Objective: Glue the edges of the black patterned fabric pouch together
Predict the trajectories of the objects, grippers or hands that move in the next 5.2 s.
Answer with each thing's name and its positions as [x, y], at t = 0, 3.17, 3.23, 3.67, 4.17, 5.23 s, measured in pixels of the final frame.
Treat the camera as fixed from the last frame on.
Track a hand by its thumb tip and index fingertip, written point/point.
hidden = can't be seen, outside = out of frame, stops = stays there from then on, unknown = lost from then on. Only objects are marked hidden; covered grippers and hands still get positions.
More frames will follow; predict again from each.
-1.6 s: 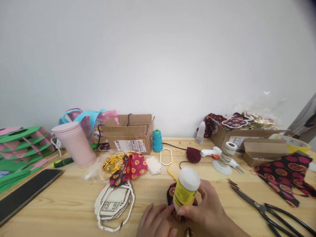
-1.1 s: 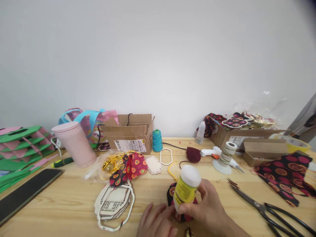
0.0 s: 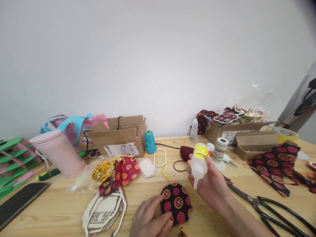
glue bottle with yellow label: [199, 163] [228, 154] [225, 155] [219, 156] [217, 154] [200, 159]
right hand: [204, 155]/[193, 155] [229, 156]/[223, 138] [225, 156]/[220, 139] [218, 157]/[215, 142] [219, 157]/[214, 141] [194, 159]/[192, 156]

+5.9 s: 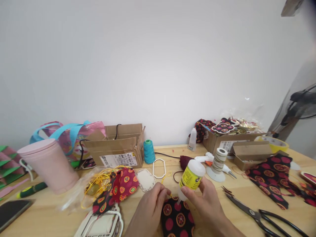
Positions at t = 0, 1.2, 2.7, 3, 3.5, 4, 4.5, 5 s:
glue bottle with yellow label: [191, 178] [187, 182] [201, 169] [200, 170] [201, 170] [202, 169] [202, 169] [194, 174]
left hand: [165, 189]/[169, 197] [170, 198]/[175, 203] [175, 202]/[177, 209] [178, 203]/[182, 205] [173, 206]/[179, 199] [175, 215]/[180, 204] [175, 215]/[181, 201] [187, 200]/[185, 166]
right hand: [181, 184]/[184, 182] [177, 188]/[182, 187] [200, 164]/[197, 164] [200, 163]/[197, 163] [202, 162]/[198, 162] [202, 162]/[199, 161] [202, 161]/[199, 162] [198, 163]/[188, 171]

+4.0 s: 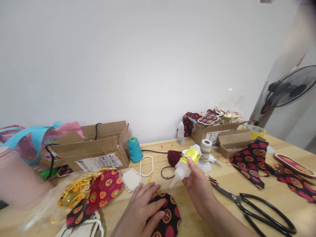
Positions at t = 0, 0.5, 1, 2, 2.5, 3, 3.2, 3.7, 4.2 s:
glue bottle with yellow label: [187, 163] [187, 163] [180, 170] [183, 169] [184, 169] [183, 169] [183, 169] [183, 169] hidden
black patterned fabric pouch with yellow cord: [165, 215] [165, 215] [165, 221] [160, 218] [160, 221] [162, 213] [161, 214] outside hidden
left hand: [161, 214]/[167, 201] [161, 213]/[167, 198] [171, 198]/[168, 163] [188, 162]/[187, 154] [189, 166]/[187, 153] [146, 187]/[153, 185] [150, 185]/[153, 185] [149, 175]/[149, 181] unknown
right hand: [186, 156]/[184, 156] [187, 156]/[184, 156] [183, 158]/[173, 167] [172, 211]/[161, 203] [173, 211]/[161, 201] [179, 196]/[170, 196] [180, 195]/[171, 195] [187, 188]/[178, 185] unknown

